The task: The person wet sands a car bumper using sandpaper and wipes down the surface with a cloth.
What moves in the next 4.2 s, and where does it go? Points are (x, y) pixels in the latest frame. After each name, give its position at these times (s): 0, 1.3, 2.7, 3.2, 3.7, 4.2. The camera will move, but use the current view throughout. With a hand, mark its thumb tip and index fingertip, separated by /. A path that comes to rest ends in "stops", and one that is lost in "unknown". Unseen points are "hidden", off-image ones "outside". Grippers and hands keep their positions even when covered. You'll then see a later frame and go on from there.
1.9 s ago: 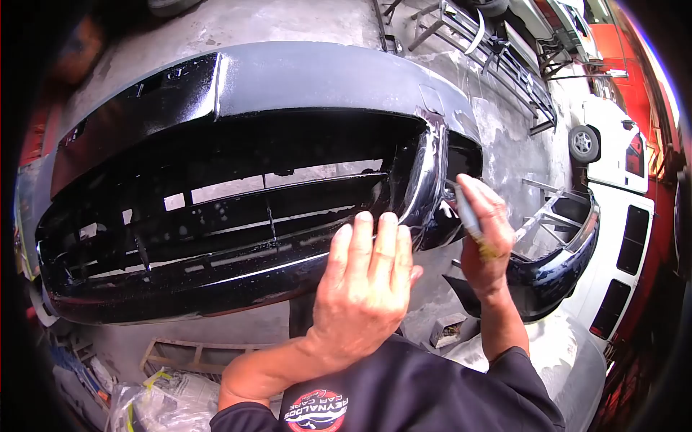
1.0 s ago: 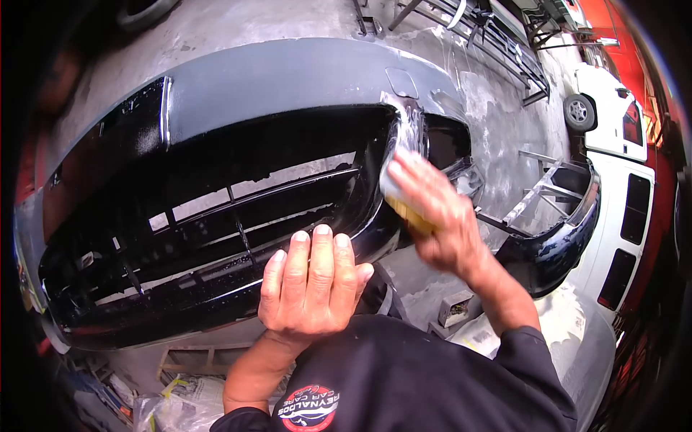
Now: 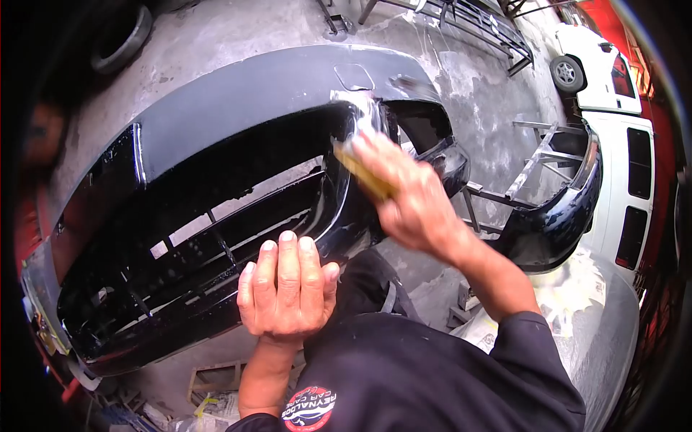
folded grey and yellow sandpaper: (362, 170) (354, 280) (406, 249) (445, 199) (424, 195) (415, 224)
left hand: (330, 262)/(302, 239) (149, 329)/(146, 309) (152, 330)/(160, 314) (159, 314)/(157, 296) (184, 275)/(183, 262) (186, 274)/(200, 272)
right hand: (381, 182)/(358, 139) (373, 267)/(329, 255) (419, 245)/(395, 229) (438, 210)/(417, 193) (434, 197)/(400, 191) (425, 203)/(388, 214)

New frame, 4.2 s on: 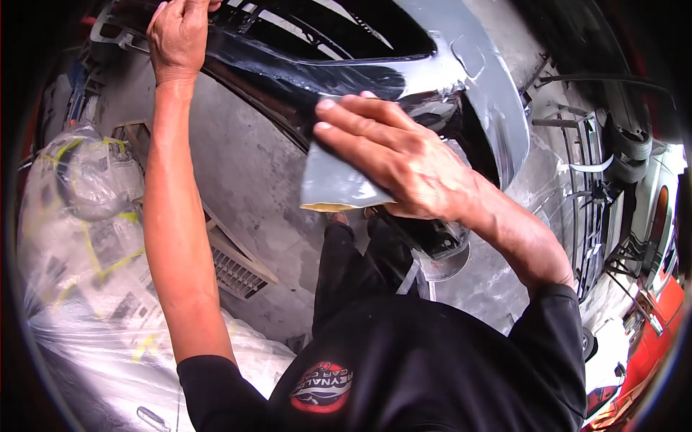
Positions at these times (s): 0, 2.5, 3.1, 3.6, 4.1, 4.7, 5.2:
folded grey and yellow sandpaper: (341, 176) hidden hidden (382, 85) (347, 91) (302, 95) (325, 70)

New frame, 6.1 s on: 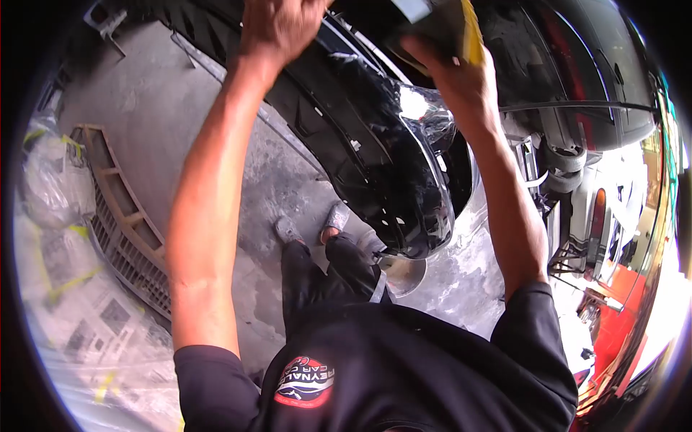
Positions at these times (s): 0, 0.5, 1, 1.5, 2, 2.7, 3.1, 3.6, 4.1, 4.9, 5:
folded grey and yellow sandpaper: (446, 27) (428, 202) (377, 206) (402, 120) (360, 63) outside outside (281, 1) outside outside outside
left hand: outside (391, 173)/(393, 128) (392, 209)/(363, 153) (402, 143)/(417, 118) (350, 102)/(375, 73) (272, 5)/outside (286, 1)/outside (288, 14)/outside (301, 17)/outside outside (284, 20)/outside
right hand: (405, 47)/(421, 35) (416, 215)/(410, 199) (379, 227)/(366, 200) (446, 142)/(447, 132) (430, 140)/(429, 131) stops

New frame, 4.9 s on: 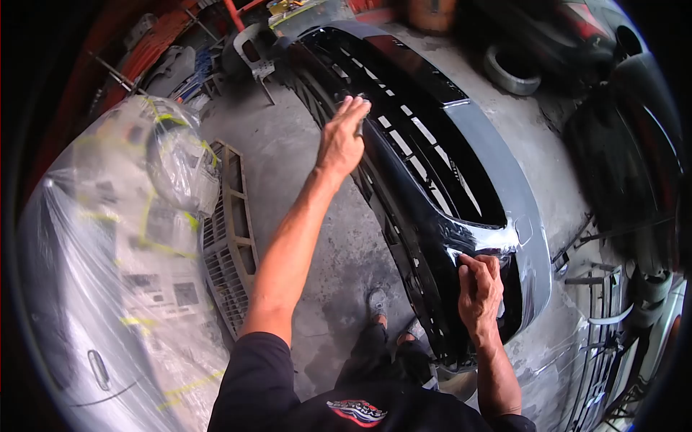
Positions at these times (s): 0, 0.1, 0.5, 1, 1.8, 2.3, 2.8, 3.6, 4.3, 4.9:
folded grey and yellow sandpaper: (358, 111) (377, 133) (364, 130) (411, 185) (422, 216) (398, 179) (387, 158) (419, 212) (397, 161) (414, 200)
left hand: (356, 125)/(370, 106) (372, 162)/(392, 141) (367, 146)/(385, 128) (389, 193)/(417, 172) (410, 224)/(425, 205) (392, 208)/(414, 192) (386, 184)/(403, 163) (403, 215)/(419, 198) (381, 188)/(410, 166) (412, 229)/(432, 216)

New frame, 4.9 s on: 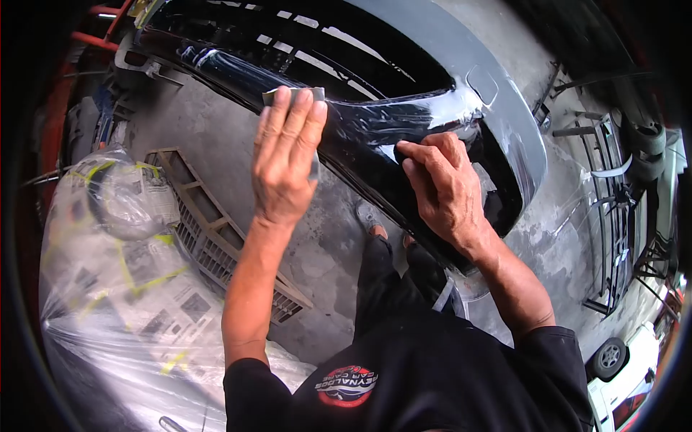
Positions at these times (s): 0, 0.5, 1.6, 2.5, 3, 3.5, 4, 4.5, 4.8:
folded grey and yellow sandpaper: (296, 106) (318, 118) (273, 93) (320, 125) (346, 123) (344, 130) (408, 136) (465, 126) (463, 128)
left hand: (315, 143)/(332, 113) (301, 149)/(329, 111) (261, 109)/(259, 70) (304, 139)/(317, 104) (335, 162)/(375, 131) (329, 153)/(381, 135) (382, 136)/(440, 137) (436, 124)/(480, 134) (427, 121)/(478, 133)
right hand: (408, 165)/(402, 147) (409, 165)/(402, 146) (407, 166)/(402, 146) (407, 165)/(402, 148) (410, 167)/(407, 149) (457, 196)/(474, 179) (460, 206)/(478, 197) stops

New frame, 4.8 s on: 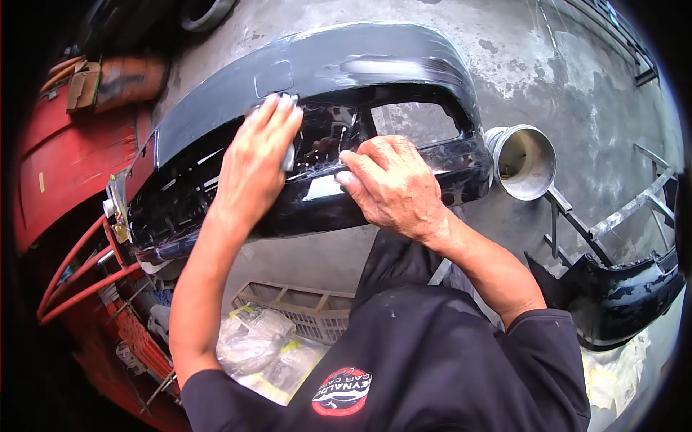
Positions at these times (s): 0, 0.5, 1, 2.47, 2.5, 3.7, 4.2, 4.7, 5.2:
folded grey and yellow sandpaper: (283, 130) (274, 153) (316, 189) (353, 203) (366, 202) (267, 252) (267, 251) (268, 254) (342, 202)
left hand: (261, 161)/(295, 117) (269, 178)/(297, 144) (317, 189)/(349, 157) (360, 242)/(377, 224) (359, 242)/(377, 223) (261, 236)/(275, 213) (263, 246)/(273, 229) (261, 247)/(267, 223) (340, 234)/(353, 210)
right hand: (347, 182)/(349, 159) (389, 176)/(390, 152) (440, 157)/(445, 135) (454, 142)/(447, 129) (454, 142)/(447, 129) (456, 140)/(448, 129) (459, 139)/(449, 127) (456, 137)/(448, 128) (461, 146)/(452, 130)

